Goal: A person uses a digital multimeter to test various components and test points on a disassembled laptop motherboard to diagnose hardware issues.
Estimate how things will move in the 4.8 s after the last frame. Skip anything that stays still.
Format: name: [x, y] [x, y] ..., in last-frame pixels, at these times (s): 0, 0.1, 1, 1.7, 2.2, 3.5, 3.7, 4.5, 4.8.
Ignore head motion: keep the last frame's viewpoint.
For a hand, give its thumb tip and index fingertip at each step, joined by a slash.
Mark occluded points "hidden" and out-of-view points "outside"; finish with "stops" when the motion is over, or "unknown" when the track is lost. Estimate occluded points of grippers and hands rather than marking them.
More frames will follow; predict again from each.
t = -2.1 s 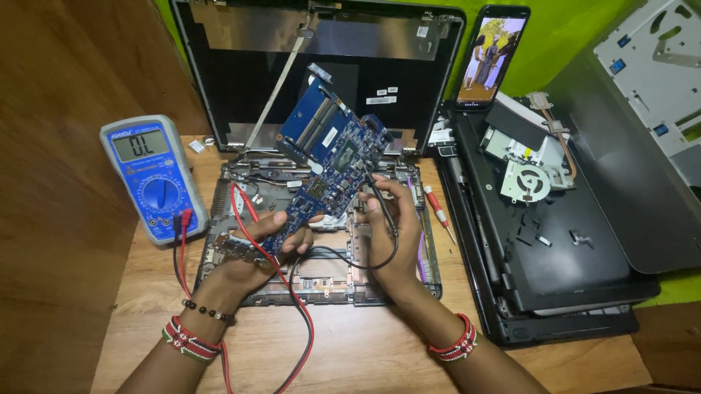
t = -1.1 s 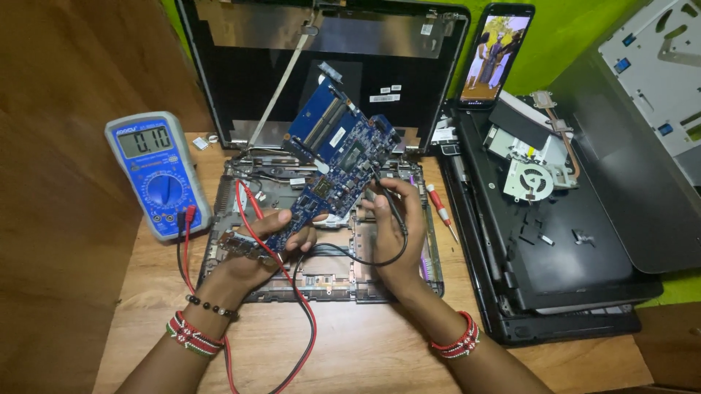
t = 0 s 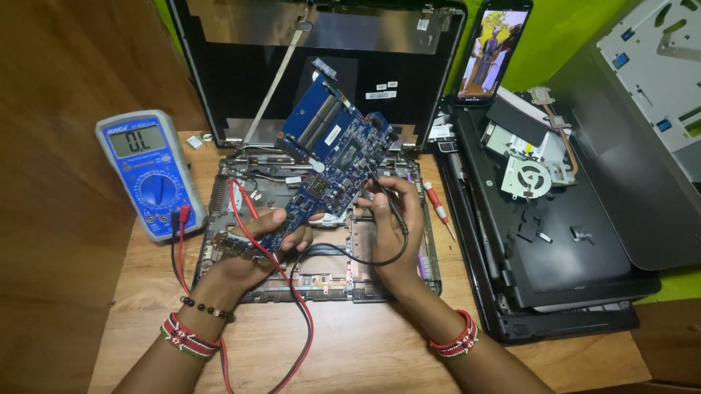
left hand: [282, 209]/[310, 226] [282, 208]/[314, 222] [282, 209]/[299, 235] [282, 209]/[309, 225] [282, 210]/[305, 231] [283, 207]/[303, 232] [282, 208]/[306, 233] [286, 206]/[293, 233] [286, 209]/[305, 230]

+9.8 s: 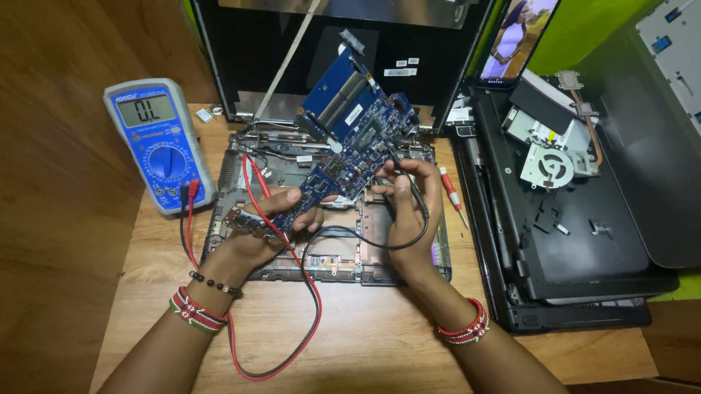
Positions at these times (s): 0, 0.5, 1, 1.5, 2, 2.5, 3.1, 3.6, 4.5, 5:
left hand: [298, 190]/[305, 219] [298, 189]/[307, 216] [298, 190]/[306, 218] [299, 191]/[307, 215] [299, 189]/[304, 211] [299, 187]/[304, 219] [299, 186]/[305, 219] [298, 188]/[306, 219] [297, 190]/[315, 215] [298, 191]/[321, 213]

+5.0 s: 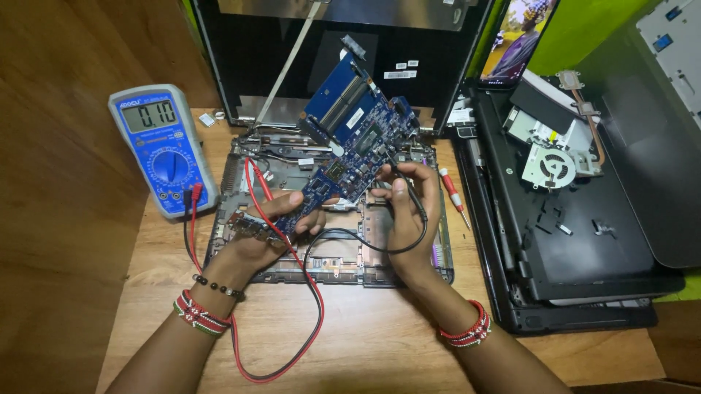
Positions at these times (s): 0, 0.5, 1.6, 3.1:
left hand: [300, 194]/[322, 215] [300, 191]/[314, 218] [301, 193]/[305, 219] [299, 189]/[308, 218]

